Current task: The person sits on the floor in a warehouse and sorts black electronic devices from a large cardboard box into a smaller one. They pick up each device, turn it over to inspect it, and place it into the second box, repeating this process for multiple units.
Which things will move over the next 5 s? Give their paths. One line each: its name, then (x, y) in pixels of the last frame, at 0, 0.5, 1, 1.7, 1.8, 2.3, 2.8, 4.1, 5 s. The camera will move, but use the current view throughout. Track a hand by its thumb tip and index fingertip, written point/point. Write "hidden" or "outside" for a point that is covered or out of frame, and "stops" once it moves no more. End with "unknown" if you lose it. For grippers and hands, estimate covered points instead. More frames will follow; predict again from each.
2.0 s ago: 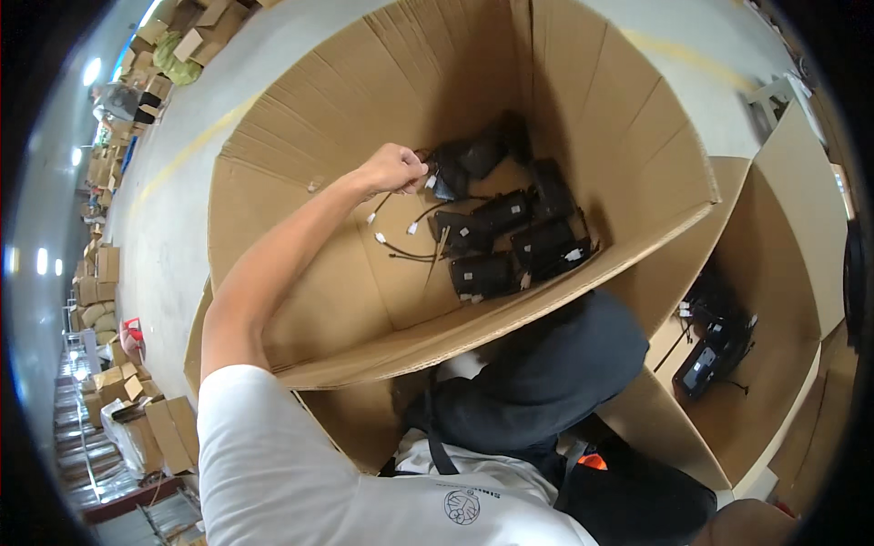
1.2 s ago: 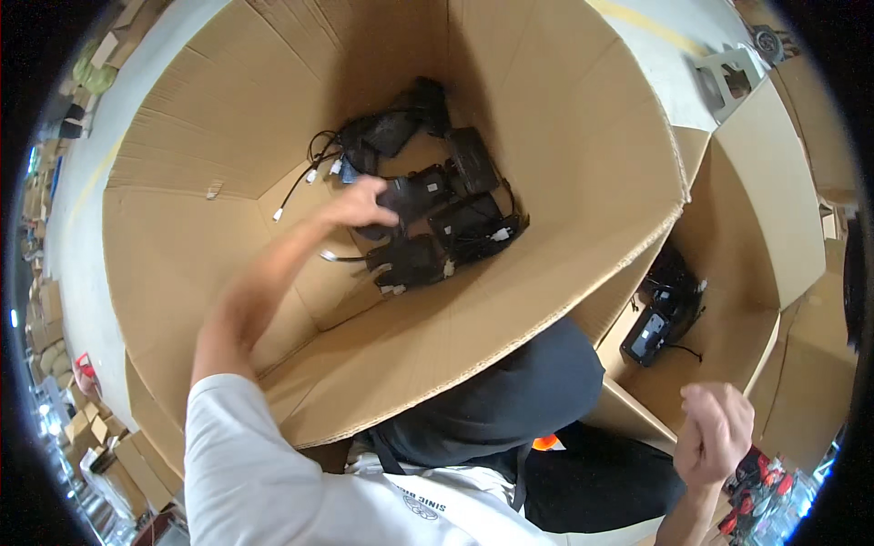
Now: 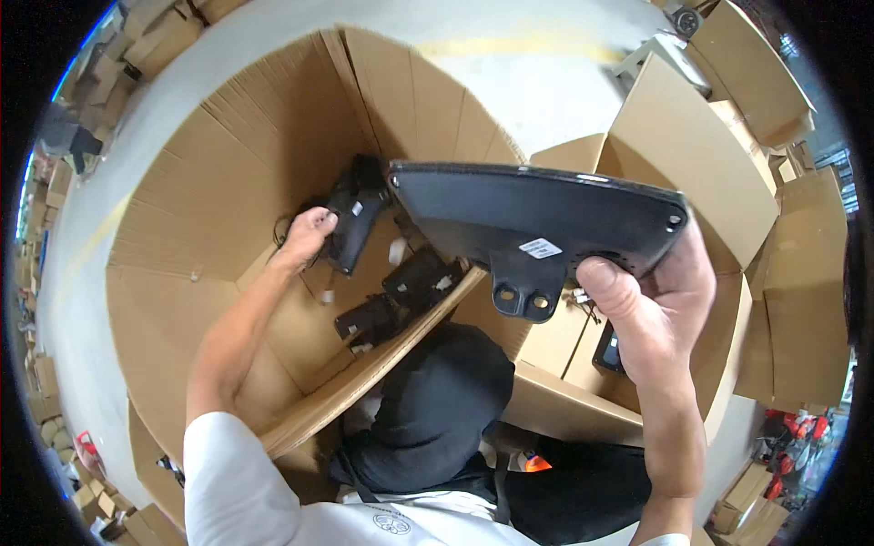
black display unit with cables: (535, 225) hidden (778, 385) (722, 372) (729, 371) (716, 284) (603, 337) stops
black display unit with cables: (352, 225) (778, 240) (748, 303) (733, 328) (736, 325) (680, 292) hidden hidden hidden
left hand: (338, 216)/(339, 219) (712, 345)/(729, 251) (781, 283)/(762, 294) (729, 370)/(708, 313) (729, 368)/(712, 312) (713, 268)/(690, 261) (584, 328)/(576, 324) (373, 129)/(373, 134) (429, 285)/(414, 267)

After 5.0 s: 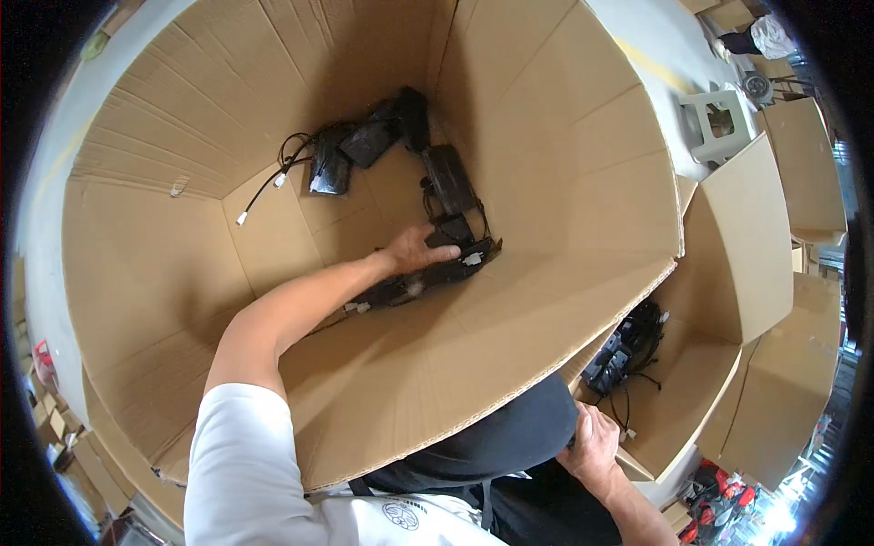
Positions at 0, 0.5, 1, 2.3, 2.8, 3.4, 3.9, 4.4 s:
black display unit with cables: (452, 238) (429, 239) (357, 203) (807, 271) hidden (657, 332) (652, 297) (661, 334)
black display unit with cables: (389, 289) (389, 289) (299, 356) hidden (757, 466) (729, 402) (712, 403) (752, 493)
left hand: (454, 259)/(436, 230) (418, 257)/(401, 251) (316, 242)/(290, 245) unknown

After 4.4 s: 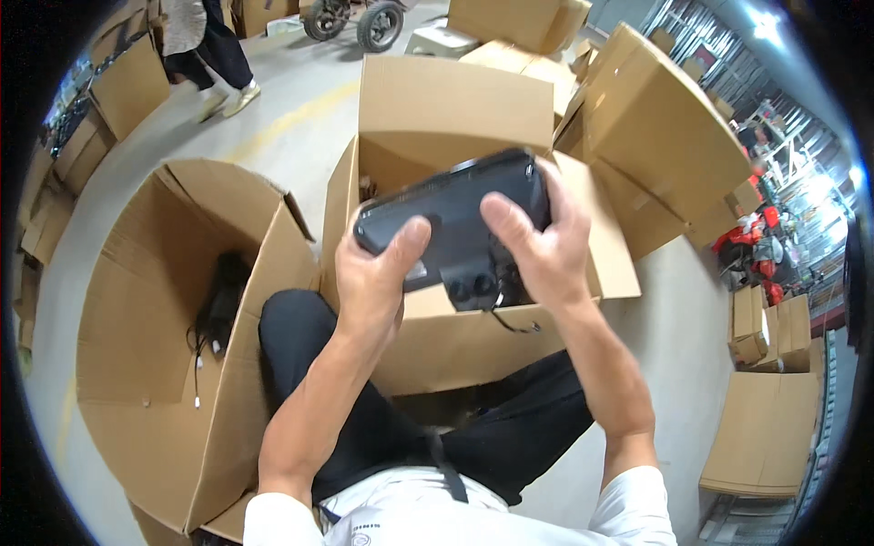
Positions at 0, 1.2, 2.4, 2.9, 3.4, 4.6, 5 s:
black display unit with cables: (453, 221) (477, 254) hidden (253, 406) (253, 406) hidden hidden
black display unit with cables: (444, 175) (454, 215) (505, 156) (452, 206) (491, 211) (347, 246) (499, 275)
black display unit with cables: (214, 332) (214, 332) (214, 332) (214, 332) (219, 335) (391, 314) (444, 251)
left hand: (418, 220)/(407, 203) (462, 260)/(429, 217) unknown
right hand: (480, 206)/(509, 163) (497, 241)/(493, 209) (556, 167)/(542, 152) (505, 192)/(498, 178) (530, 207)/(533, 198) (449, 232)/(436, 204) (532, 287)/(535, 264)

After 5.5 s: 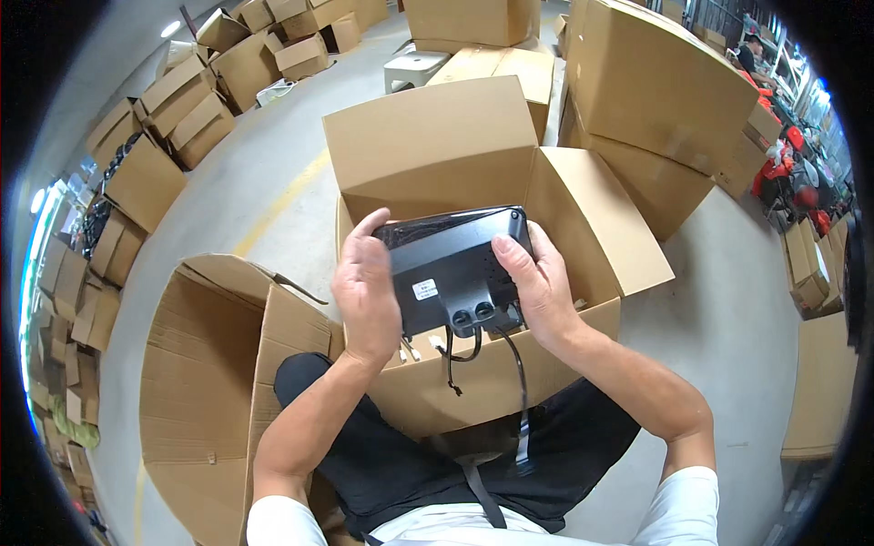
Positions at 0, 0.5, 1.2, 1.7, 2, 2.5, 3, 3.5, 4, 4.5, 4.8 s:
black display unit with cables: hidden hidden hidden hidden hidden hidden hidden (302, 451) (304, 416) (330, 386) (297, 373)
black display unit with cables: (451, 270) (399, 269) (383, 219) (473, 313) (478, 308) (479, 310) (458, 321) stops
black display unit with cables: (444, 217) (422, 238) hidden hidden hidden hidden hidden hidden hidden hidden hidden
black display unit with cables: (334, 370) (334, 370) (334, 370) (334, 370) (334, 370) (334, 370) (334, 370) (334, 370) (334, 370) (340, 357) (313, 356)
left hand: (361, 236)/(384, 215) (411, 272)/(395, 254) (387, 218)/(395, 226) (462, 325)/(458, 335) (459, 322)/(459, 326) (463, 331)/(451, 342) (298, 224)/(299, 220) (309, 444)/(299, 446) (324, 410)/(327, 412) (350, 377)/(348, 372) (310, 390)/(307, 379)
right hand: (502, 239)/(491, 234) (456, 258)/(458, 248) (449, 270)/(442, 255) (490, 291)/(486, 288) (489, 280)/(483, 275) (491, 277)/(487, 277) (495, 283)/(486, 263) (440, 393)/(420, 367) (437, 394)/(419, 368) (424, 397)/(414, 370) (422, 393)/(419, 367)

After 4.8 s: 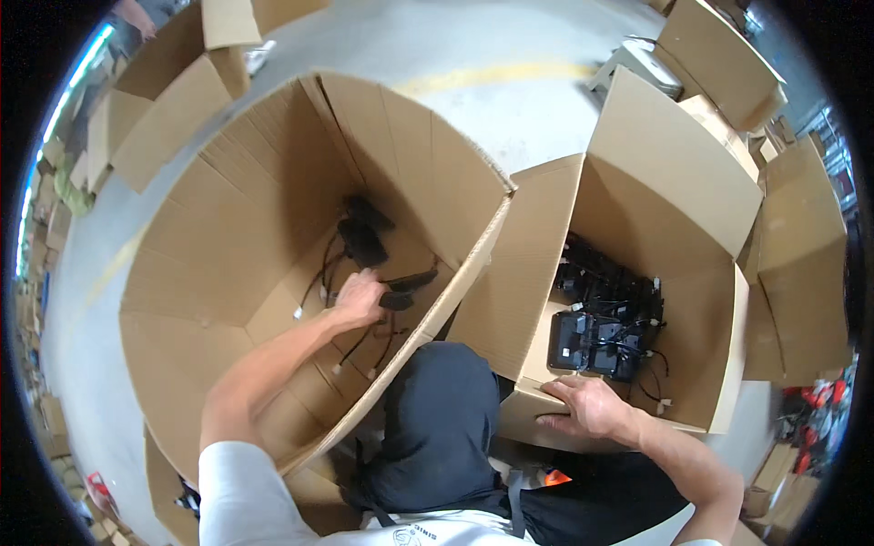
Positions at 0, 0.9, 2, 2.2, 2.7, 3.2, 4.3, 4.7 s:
black display unit with cables: (395, 299) (580, 336) (731, 408) (765, 358) (713, 350) (723, 344) (543, 334) (545, 332)
black display unit with cables: (412, 280) (695, 272) (726, 342) hidden hidden hidden hidden hidden
left hand: (382, 312)/(384, 297) (583, 395)/(598, 288) (742, 394)/(776, 276) (779, 284)/(744, 214) (699, 358)/(683, 318) (690, 292)/(670, 304) (537, 331)/(531, 324) (534, 324)/(529, 320)
right hand: (544, 421)/(548, 388) (740, 317)/(720, 224) (754, 402)/(768, 324) (782, 370)/(780, 320) (735, 361)/(729, 323) (697, 367)/(745, 353) (588, 330)/(583, 328) (594, 331)/(588, 331)

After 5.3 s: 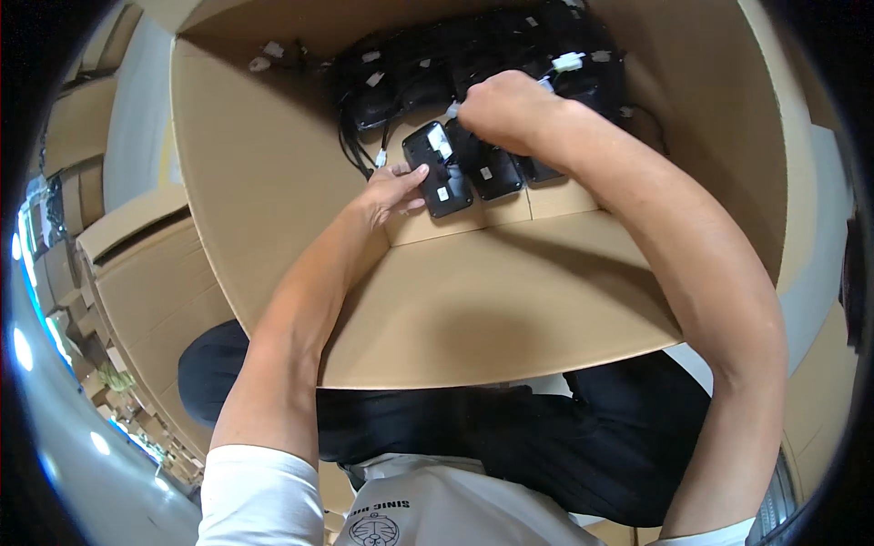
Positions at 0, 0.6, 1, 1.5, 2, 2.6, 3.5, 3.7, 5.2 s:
pair of black display units with cables: hidden hidden hidden hidden (243, 206) (264, 197) (113, 504) (182, 494) (326, 383)
left hand: (431, 167)/(428, 174) (397, 86)/(362, 67) (123, 293)/(128, 285) (294, 289)/(294, 282) (320, 242)/(311, 244) (262, 226)/(259, 233) unknown
right hand: (495, 121)/(493, 122) (508, 122)/(492, 95) (442, 377)/(431, 325) (451, 378)/(434, 328) (479, 375)/(447, 322) (475, 384)/(445, 333) unknown

